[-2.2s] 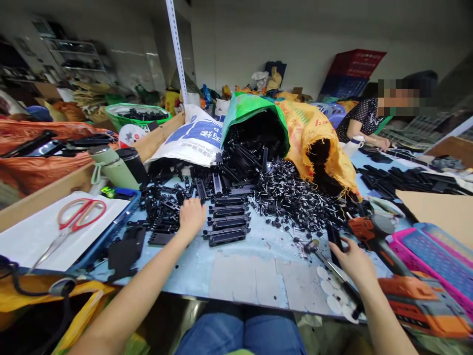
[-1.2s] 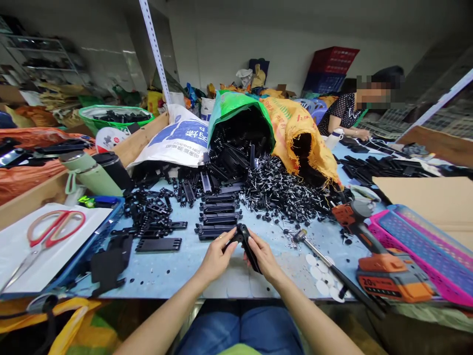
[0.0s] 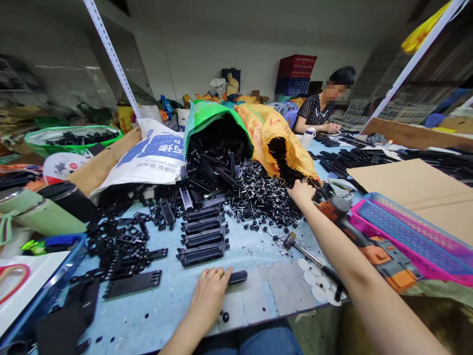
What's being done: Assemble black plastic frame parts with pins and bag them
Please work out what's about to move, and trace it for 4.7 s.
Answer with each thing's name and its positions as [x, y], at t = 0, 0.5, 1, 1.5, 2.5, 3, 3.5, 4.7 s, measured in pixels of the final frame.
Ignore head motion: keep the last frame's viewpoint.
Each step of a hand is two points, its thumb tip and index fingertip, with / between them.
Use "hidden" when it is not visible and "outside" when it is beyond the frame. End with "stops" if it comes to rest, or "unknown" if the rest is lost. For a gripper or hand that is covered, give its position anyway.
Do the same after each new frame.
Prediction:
black plastic channel piece: [228, 280] [214, 290] [221, 287] [222, 293] [228, 284] [225, 287] [230, 289] hidden
black plastic forked bar: hidden [237, 240] [262, 296] [266, 289] [268, 277] [265, 278] [271, 293] hidden
left hand: [222, 282]/[233, 269] [247, 251]/[249, 244] [246, 285]/[246, 266] [248, 304]/[244, 282] [209, 276]/[209, 272] [207, 290]/[208, 284] [209, 293]/[215, 280] [217, 269]/[210, 244]

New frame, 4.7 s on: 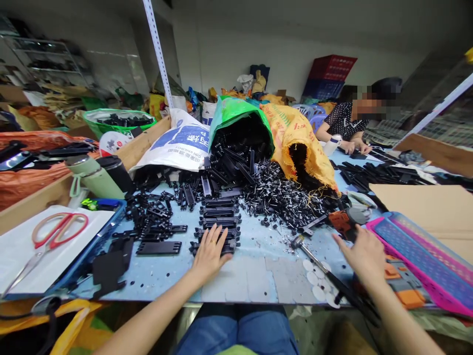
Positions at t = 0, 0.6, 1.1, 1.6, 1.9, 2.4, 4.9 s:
orange and grey cordless driver: [367, 247] [285, 210] [225, 183] [215, 188] [214, 195] [208, 210] [249, 205]
stack of assembled black frames: [220, 225] [221, 234] [219, 236] [219, 242] [218, 244] [215, 245] [218, 237]
left hand: [232, 247]/[227, 226] [243, 223]/[230, 207] [243, 225]/[229, 207] [242, 224]/[228, 207] [240, 227]/[228, 211] [235, 246]/[226, 226] [232, 240]/[227, 221]

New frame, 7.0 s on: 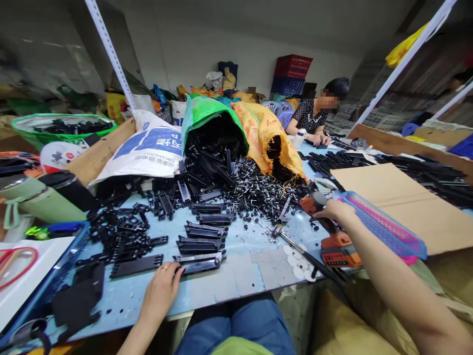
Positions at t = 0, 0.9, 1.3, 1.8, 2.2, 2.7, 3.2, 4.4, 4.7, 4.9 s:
stack of assembled black frames: [204, 240] [199, 243] [193, 274] outside outside outside hidden hidden hidden hidden
black plastic channel piece: [137, 266] [137, 266] [137, 266] [137, 266] [137, 266] [133, 267] [209, 228] [230, 256] [235, 247] [236, 247]
left hand: [183, 268]/[183, 265] [184, 269]/[193, 273] [183, 261]/[189, 258] outside outside [93, 290]/[92, 275] [119, 231]/[110, 228] [213, 255]/[215, 241] [217, 255]/[220, 243] [219, 254]/[223, 241]
right hand: [311, 209]/[323, 209] [211, 215]/[205, 207] [196, 248]/[192, 233] outside/[7, 335] outside [128, 282]/[129, 272] [210, 240]/[210, 234] [227, 248]/[221, 238] [231, 254]/[223, 239] [234, 253]/[225, 238]

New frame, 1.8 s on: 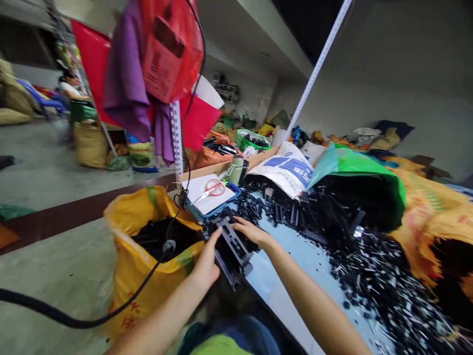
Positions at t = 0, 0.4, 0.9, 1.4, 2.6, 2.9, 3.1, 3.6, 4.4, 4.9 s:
stack of assembled black frames: [231, 248] [163, 233] [171, 237] hidden hidden hidden hidden hidden hidden hidden
black plastic channel piece: [250, 237] [250, 237] [248, 234] [305, 263] [324, 310] [338, 308] [342, 311] [327, 293] [306, 298] [299, 293]
black plastic link arm: hidden hidden hidden hidden [320, 289] [328, 292] [332, 294] [331, 281] [299, 311] [299, 313]
left hand: [222, 228]/[227, 229] [160, 230]/[162, 232] [247, 230]/[248, 221] [264, 210]/[260, 204] [331, 290]/[330, 281] [335, 294]/[339, 288] [337, 296]/[343, 291] [339, 281]/[341, 275] [315, 293]/[326, 296] [327, 313]/[332, 309]
right hand: [230, 226]/[229, 218] [178, 231]/[180, 226] [254, 241]/[255, 237] [317, 274]/[315, 269] [345, 301]/[333, 284] [349, 310]/[341, 288] [355, 314]/[345, 290] [338, 294]/[336, 279] outside [374, 346]/[377, 346]

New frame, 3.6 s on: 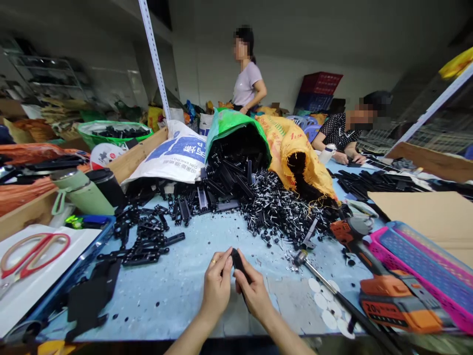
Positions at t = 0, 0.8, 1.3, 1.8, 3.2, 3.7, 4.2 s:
black plastic channel piece: [239, 264] [232, 282] [224, 283] [223, 286] [241, 280] stops
black plastic link arm: [230, 260] [222, 312] [223, 313] hidden [229, 300] stops
black plastic forked bar: hidden hidden [270, 281] [262, 295] [271, 291] stops
left hand: [231, 261]/[234, 248] [226, 281]/[238, 270] [242, 288]/[246, 276] [253, 313]/[246, 275] [262, 235]/[264, 236] [218, 269]/[216, 266] [223, 269]/[221, 268]
right hand: [236, 273]/[235, 251] [314, 240]/[308, 236] [275, 283]/[278, 277] [258, 302]/[262, 296] [271, 257]/[272, 253] [267, 270]/[264, 266] [263, 282]/[261, 285]

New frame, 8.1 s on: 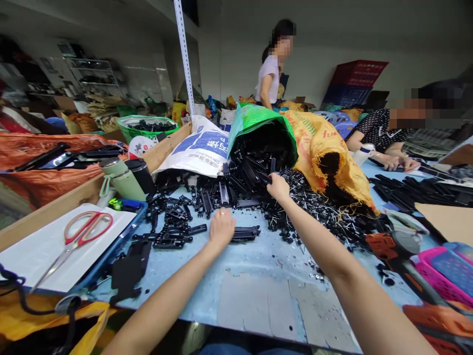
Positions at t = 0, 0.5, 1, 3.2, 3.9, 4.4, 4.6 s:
black plastic channel piece: [265, 178] [268, 241] [278, 277] [268, 277] [258, 287] [261, 285] [261, 284]
black plastic link arm: hidden hidden [250, 262] hidden [250, 302] [251, 323] [251, 321]
black plastic forked bar: hidden hidden hidden hidden [299, 263] [297, 305] [296, 305]
orange woven sack: [325, 158] [325, 158] [325, 158] hidden [342, 159] stops
left hand: [234, 217]/[229, 211] [201, 205]/[198, 202] [252, 267]/[258, 254] [258, 274]/[269, 269] [287, 269]/[285, 261] [294, 312]/[283, 280] [293, 322]/[282, 281]
right hand: [269, 185]/[270, 178] [263, 240]/[263, 235] [274, 260]/[267, 250] unknown

